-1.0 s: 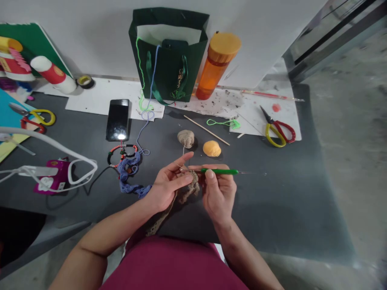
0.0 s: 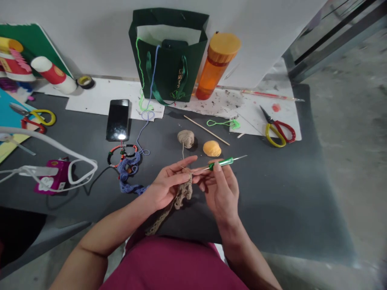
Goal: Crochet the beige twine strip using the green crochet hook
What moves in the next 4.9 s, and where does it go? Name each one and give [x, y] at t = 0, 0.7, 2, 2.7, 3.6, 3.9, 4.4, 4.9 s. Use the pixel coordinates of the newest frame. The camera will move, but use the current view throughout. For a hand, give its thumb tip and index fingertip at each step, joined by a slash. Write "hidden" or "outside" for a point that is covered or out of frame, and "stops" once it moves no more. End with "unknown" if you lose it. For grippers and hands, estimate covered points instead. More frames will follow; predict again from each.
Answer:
green crochet hook: [221, 164] [219, 167] [215, 177] [229, 167] [228, 171] [214, 166] [220, 163] [210, 188]
left hand: [194, 176]/[196, 159] [193, 176]/[192, 153] [193, 173]/[190, 153] [191, 172]/[191, 153] [191, 172]/[191, 153] [196, 179]/[196, 158] [192, 178]/[194, 156] [193, 174]/[190, 152]
right hand: [214, 163]/[207, 166] [208, 165]/[204, 166] [198, 174]/[194, 172] [219, 165]/[214, 167] [214, 168]/[210, 169] [207, 165]/[201, 167] [213, 165]/[208, 167] [197, 180]/[191, 176]

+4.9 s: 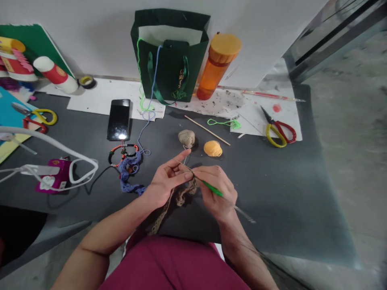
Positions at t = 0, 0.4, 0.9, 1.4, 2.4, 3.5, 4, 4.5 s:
green crochet hook: [211, 188] [229, 179] [218, 173] [222, 177] [206, 166] [217, 168] [213, 162] [226, 162]
beige crocheted twine strip: [187, 189] [186, 186] [187, 187] [187, 188] [188, 193] [198, 183] [197, 175] [198, 175]
left hand: [194, 174]/[190, 152] [191, 172]/[192, 154] [195, 176]/[193, 153] [193, 175]/[193, 153] [198, 179]/[190, 152] [199, 191]/[204, 160] [195, 176]/[198, 153] [194, 171]/[197, 152]
right hand: [197, 179]/[192, 175] [209, 175]/[205, 169] [201, 172]/[198, 169] [206, 173]/[203, 171] [197, 165]/[193, 166] [209, 171]/[201, 167] [205, 167]/[200, 164] [214, 164]/[209, 166]

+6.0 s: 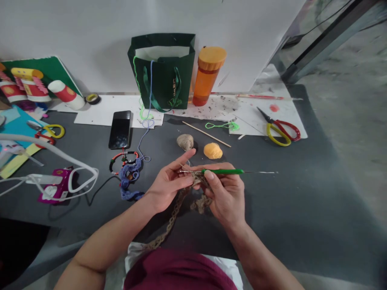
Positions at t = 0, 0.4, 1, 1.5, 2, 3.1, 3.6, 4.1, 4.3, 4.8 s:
green crochet hook: [223, 172] [216, 193] [238, 174] [220, 163] [212, 169] [194, 156] [195, 156] [196, 156] [204, 165] [219, 174]
beige crocheted twine strip: [197, 179] [187, 186] [196, 180] [195, 184] [197, 183] [180, 171] [180, 171] [180, 171] [183, 179] [196, 178]
left hand: [196, 178]/[195, 152] [197, 177]/[191, 152] [194, 178]/[193, 151] [192, 183]/[200, 157] [197, 177]/[192, 151] [181, 159]/[174, 138] [182, 160]/[174, 138] [182, 160]/[177, 140] [187, 166]/[185, 144] [197, 179]/[189, 145]
right hand: [204, 170]/[204, 170] [197, 178]/[194, 177] [220, 170]/[216, 171] [213, 161]/[207, 167] [198, 167]/[196, 170] unknown

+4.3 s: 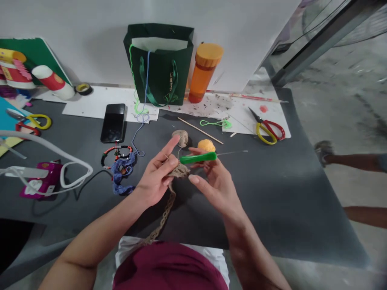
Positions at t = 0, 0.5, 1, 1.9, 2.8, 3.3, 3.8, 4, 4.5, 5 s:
green crochet hook: [198, 159] [212, 167] [210, 180] [206, 190] [218, 171] [222, 172] [230, 165] [225, 162] [205, 188] [226, 179]
beige crocheted twine strip: [177, 172] [190, 172] [189, 171] [167, 197] [190, 179] [191, 178] [191, 178] [193, 181] [169, 199] [191, 182]
left hand: [181, 159]/[180, 138] [191, 172]/[184, 140] [190, 170]/[180, 138] [188, 169]/[184, 143] [191, 173]/[188, 148] [190, 172]/[184, 143] [188, 171]/[188, 147] [189, 173]/[190, 148] [190, 170]/[184, 146] [188, 170]/[185, 147]
right hand: [190, 173]/[190, 163] [192, 165]/[188, 162] [192, 169]/[191, 167] [191, 175]/[184, 173] [198, 170]/[198, 168] [201, 169]/[201, 167] [216, 163]/[212, 164] [214, 162]/[209, 165] [189, 174]/[186, 173] [202, 173]/[202, 168]

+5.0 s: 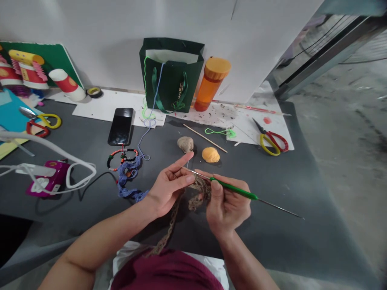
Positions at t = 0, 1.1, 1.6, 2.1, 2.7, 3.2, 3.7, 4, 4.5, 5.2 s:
green crochet hook: [233, 188] [221, 206] [229, 172] [222, 201] [226, 175] [223, 191] [240, 178] [232, 175] [219, 196] [237, 175]
beige crocheted twine strip: [198, 188] [195, 195] [202, 186] [198, 190] [203, 189] [195, 189] [194, 187] [197, 191] [191, 196] [192, 193]
left hand: [196, 177]/[192, 154] [198, 184]/[184, 150] [199, 182]/[198, 158] [197, 178]/[193, 154] [200, 183]/[198, 156] [198, 179]/[193, 156] [196, 176]/[194, 158] [199, 181]/[196, 161] [198, 178]/[193, 157] [197, 178]/[194, 157]
right hand: [209, 181]/[209, 176] [198, 188]/[200, 187] [216, 170]/[215, 173] [202, 185]/[201, 183] [213, 174]/[211, 174] [204, 182]/[204, 180] [223, 176]/[222, 176] [218, 174]/[215, 174] [199, 182]/[197, 180] [222, 173]/[220, 174]

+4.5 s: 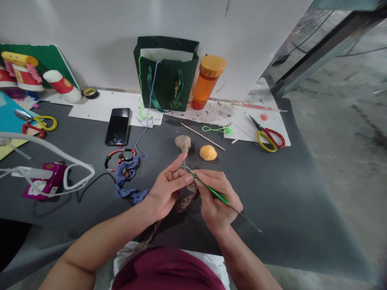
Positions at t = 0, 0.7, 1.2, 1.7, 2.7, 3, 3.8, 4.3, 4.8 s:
green crochet hook: [215, 193] [233, 172] [215, 172] [217, 177] [227, 190] [216, 195] [228, 167] [233, 193] [230, 172]
beige crocheted twine strip: [188, 194] [189, 191] [190, 192] [199, 190] [191, 190] [186, 196] [190, 187] stops
left hand: [194, 176]/[190, 155] [193, 176]/[191, 155] [198, 181]/[189, 153] [198, 185]/[190, 154] [193, 175]/[187, 151] [191, 173]/[191, 155] [191, 174]/[193, 155] [190, 171]/[189, 152] [194, 177]/[192, 152]
right hand: [196, 180]/[194, 178] [219, 170]/[216, 171] [201, 171]/[199, 171] [201, 173]/[202, 173] [203, 182]/[200, 178] [197, 181]/[194, 177] [218, 165]/[214, 167] [211, 184]/[209, 180] [218, 170]/[216, 171]

